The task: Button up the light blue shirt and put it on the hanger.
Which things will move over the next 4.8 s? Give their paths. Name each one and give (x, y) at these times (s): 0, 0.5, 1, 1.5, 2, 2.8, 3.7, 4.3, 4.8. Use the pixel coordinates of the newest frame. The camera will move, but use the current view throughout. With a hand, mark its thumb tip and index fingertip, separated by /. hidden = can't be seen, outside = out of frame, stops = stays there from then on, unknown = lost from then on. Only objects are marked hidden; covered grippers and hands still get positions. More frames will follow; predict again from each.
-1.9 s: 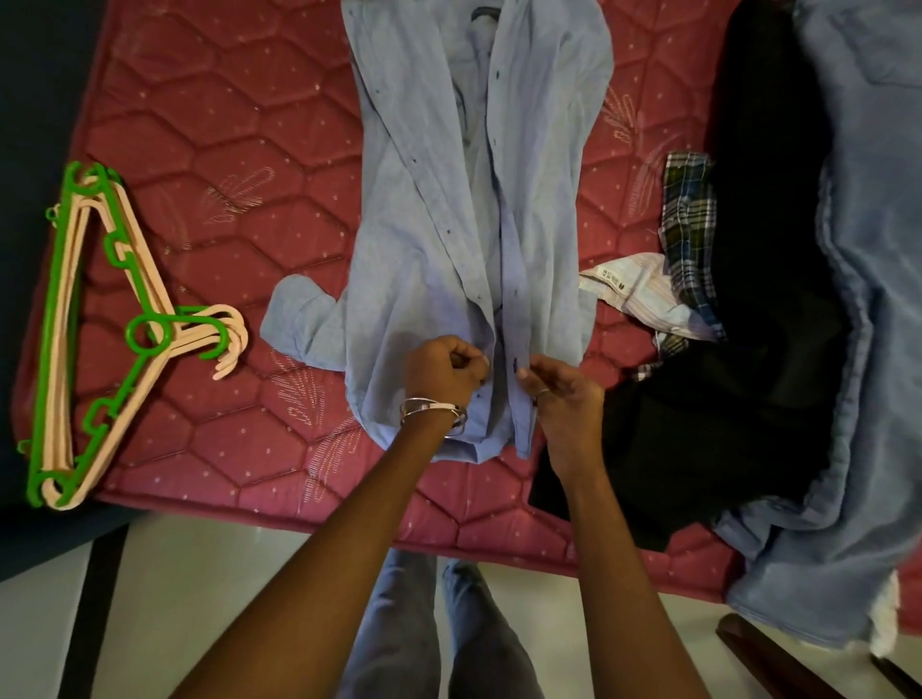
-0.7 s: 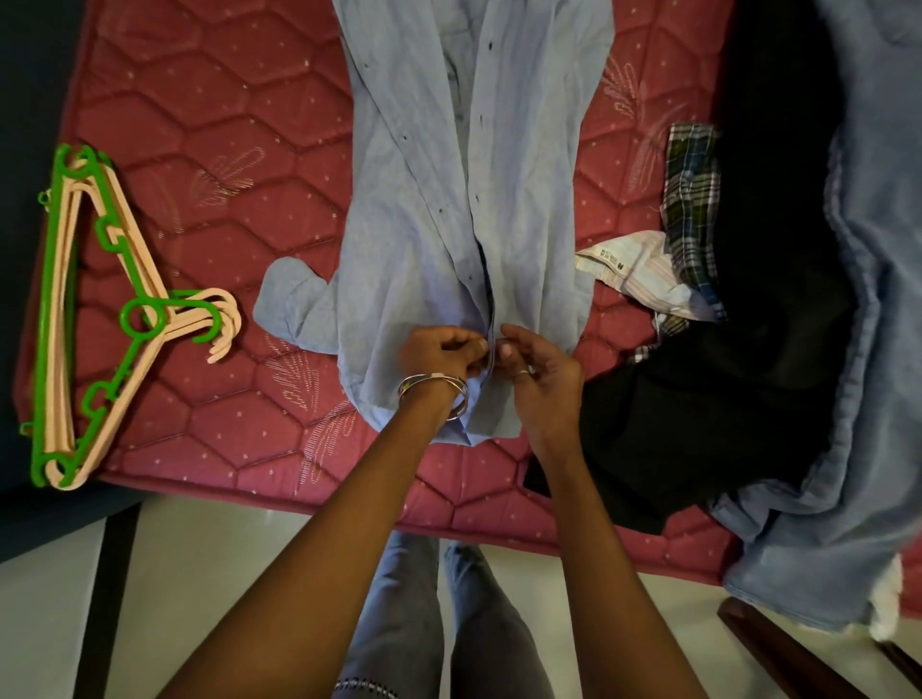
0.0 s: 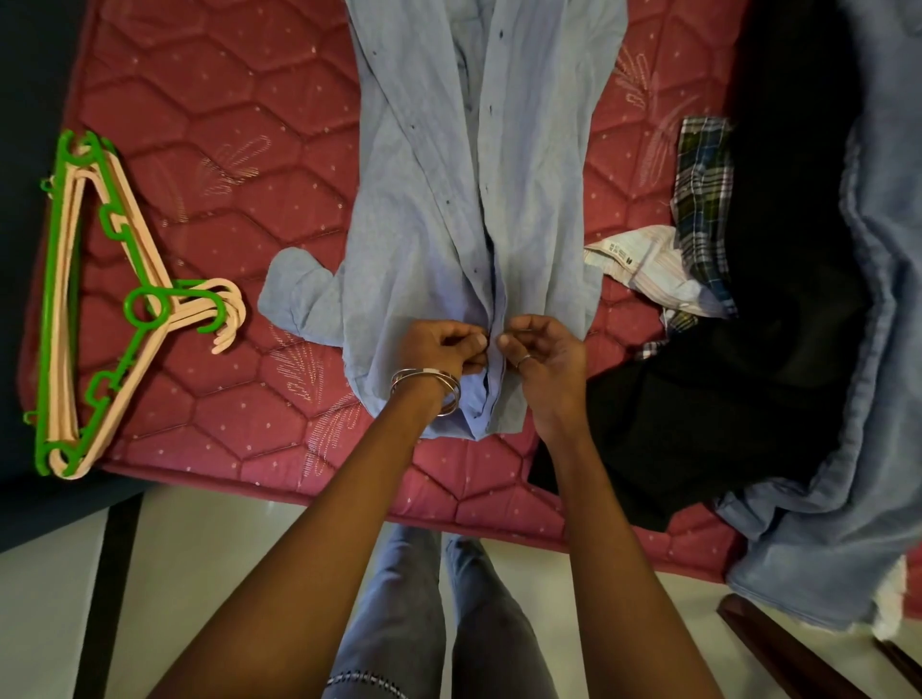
left hand: (479, 344)/(481, 337) (481, 343)/(484, 338) (480, 344)/(483, 340) (482, 347)/(485, 345) (464, 332)/(469, 327) (478, 339)/(482, 322) (462, 328)/(463, 304) (440, 281)/(460, 276) (499, 256)/(494, 250)
right hand: (502, 343)/(509, 327) (503, 351)/(506, 337) (496, 347)/(500, 329) (506, 348)/(504, 328) (491, 337)/(491, 323) (507, 341)/(510, 327) (483, 347)/(489, 333) (479, 280)/(493, 266) (503, 275)/(500, 267)

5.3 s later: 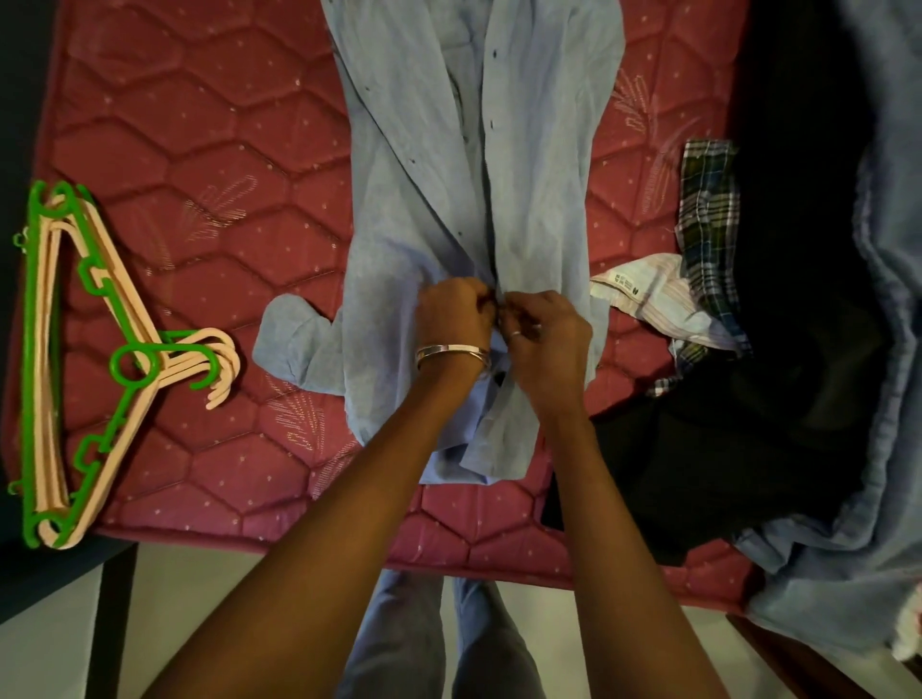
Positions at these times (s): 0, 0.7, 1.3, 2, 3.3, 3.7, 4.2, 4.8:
left hand: (486, 295)/(487, 300) (497, 299)/(497, 293) (487, 306)/(487, 302) (494, 287)/(490, 286) (428, 263)/(451, 233) (475, 234)/(474, 231) (480, 229)/(475, 234) (478, 218)/(482, 218)
right hand: (509, 309)/(507, 298) (519, 313)/(515, 298) (506, 294)/(498, 313) (499, 308)/(498, 300) (493, 256)/(502, 263) (482, 251)/(486, 236) (498, 222)/(490, 222) (500, 232)/(488, 215)

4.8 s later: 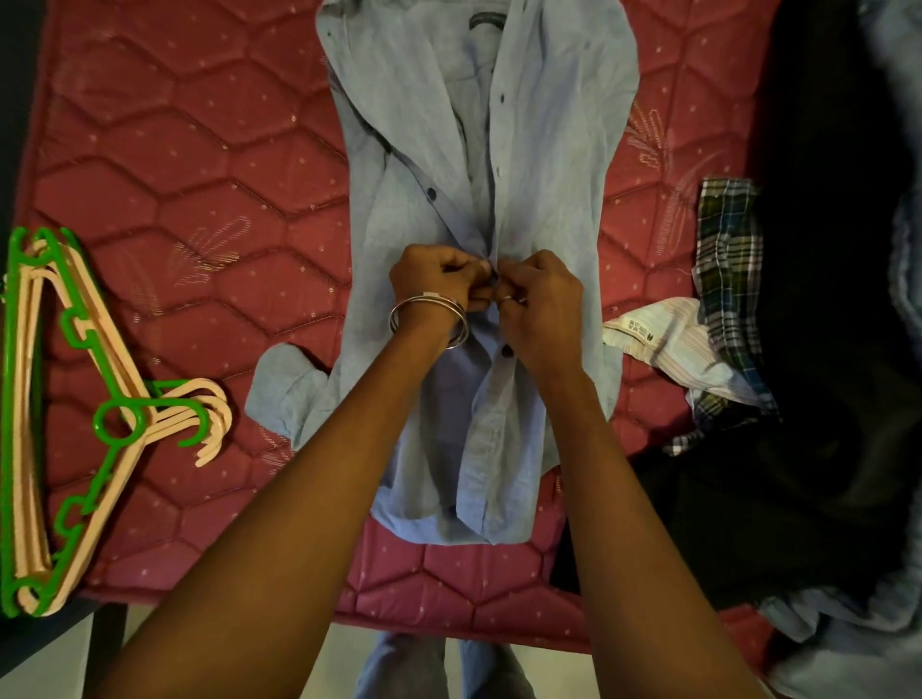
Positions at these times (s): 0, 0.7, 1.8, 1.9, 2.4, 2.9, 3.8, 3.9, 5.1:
light blue button-up shirt: (478, 259) (479, 259) (477, 260) (477, 260) (478, 260) (477, 260) (487, 313) (484, 371) (481, 384)
left hand: (484, 268)/(488, 270) (476, 265)/(476, 258) (476, 254)/(473, 247) (478, 251)/(476, 249) (475, 252)/(460, 230) (467, 253)/(441, 201) (302, 402)/(282, 354) (311, 456)/(309, 402) (470, 362)/(475, 359)
right hand: (508, 284)/(495, 265) (501, 267)/(490, 261) (491, 268)/(487, 259) (490, 269)/(487, 259) (482, 262)/(483, 264) (490, 261)/(489, 267) (655, 434)/(667, 443) (630, 501)/(655, 512) (497, 369)/(491, 361)

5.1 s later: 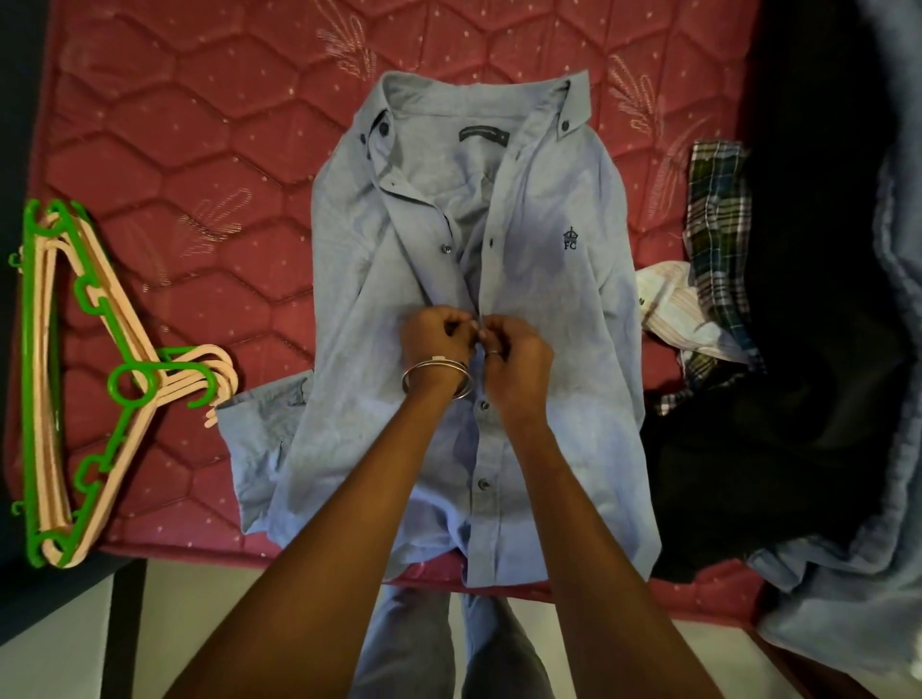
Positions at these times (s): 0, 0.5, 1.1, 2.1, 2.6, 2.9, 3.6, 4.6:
left hand: (466, 325)/(470, 323) (472, 333)/(471, 330) (472, 314)/(471, 313) (445, 247)/(437, 249) (470, 242)/(468, 242) (474, 249)/(475, 242) (485, 240)/(481, 249) (439, 256)/(437, 229)
right hand: (491, 331)/(485, 323) (493, 333)/(487, 326) (484, 331)/(479, 329) (481, 256)/(499, 239) (488, 260)/(481, 255) (493, 253)/(488, 248) (485, 255)/(484, 245) (500, 250)/(503, 237)

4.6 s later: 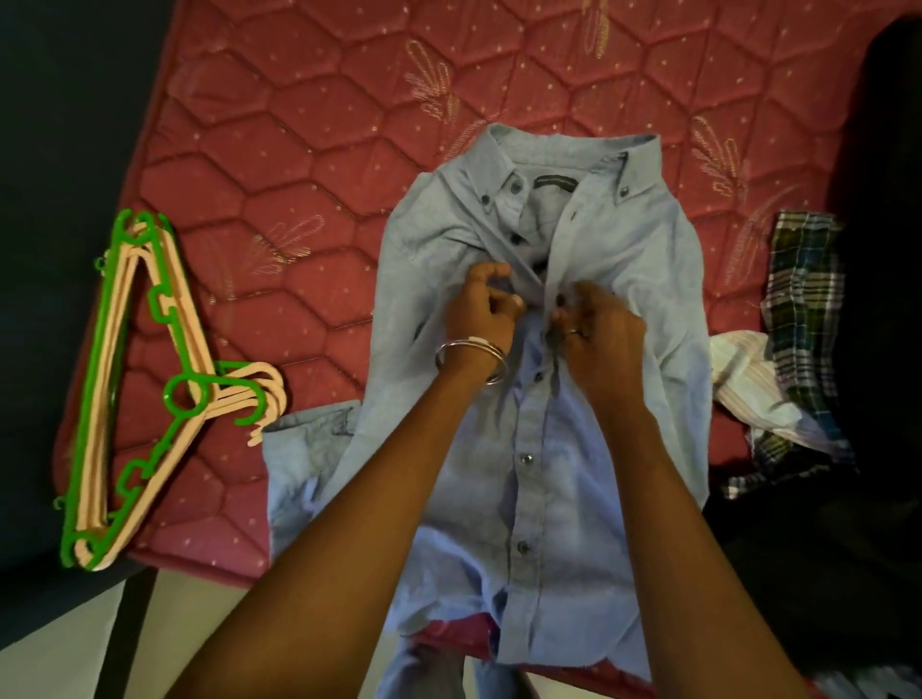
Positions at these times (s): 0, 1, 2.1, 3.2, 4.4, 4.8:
light blue button-up shirt: (530, 396) (526, 406) (526, 406) (539, 381) (551, 387) (549, 370)
green plastic hanger: (141, 389) (119, 382) (439, 252) outside (660, 161) (612, 186)
left hand: (505, 301)/(505, 274) (159, 436)/(169, 437) (445, 179)/(462, 176) (528, 173)/(507, 131) (422, 92)/(428, 81) (502, 59)/(521, 44)
right hand: (570, 303)/(572, 289) (221, 363)/(234, 358) (597, 230)/(594, 188) outside (768, 76)/(795, 21) (653, 114)/(679, 49)

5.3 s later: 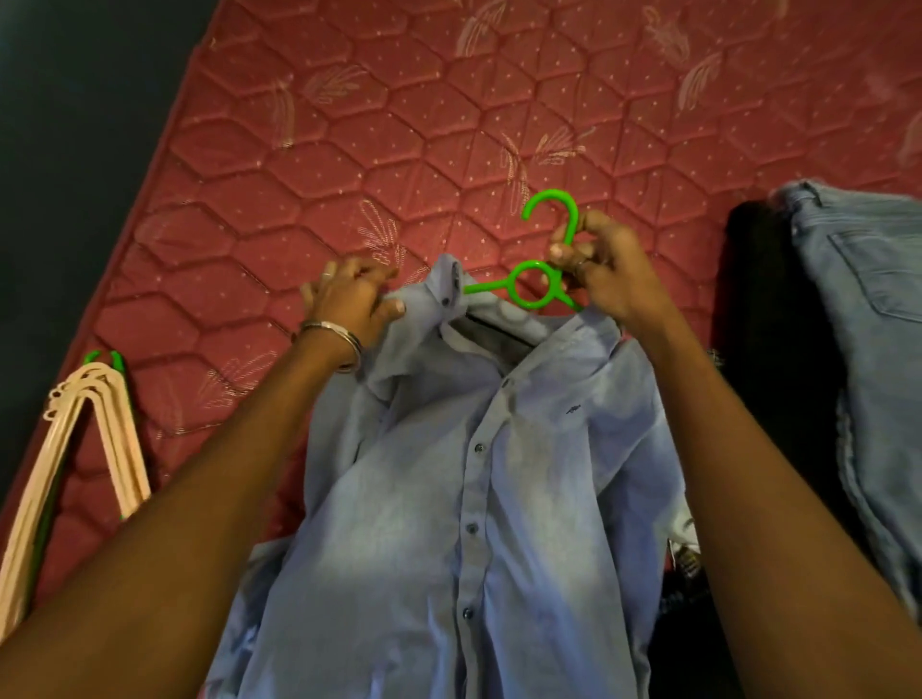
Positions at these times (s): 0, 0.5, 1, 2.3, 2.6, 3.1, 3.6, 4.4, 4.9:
light blue button-up shirt: (478, 512) (481, 481) (476, 505) (483, 502) stops
green plastic hanger: (524, 317) (509, 278) (521, 303) (521, 318) stops
left hand: (394, 300)/(387, 285) (495, 411)/(475, 382) (446, 503)/(475, 448) (500, 383)/(493, 385) (504, 377)/(500, 381) (512, 369)/(512, 369) (516, 363)/(518, 362) (516, 355)/(518, 365) (512, 356)/(511, 364)
right hand: (549, 250)/(556, 247) (535, 206)/(542, 203) (548, 236)/(551, 229) (534, 401)/(534, 397) (539, 412)/(537, 398) (547, 406)/(548, 379) (534, 366)/(535, 356) (526, 370)/(523, 365) (522, 372)/(522, 366)

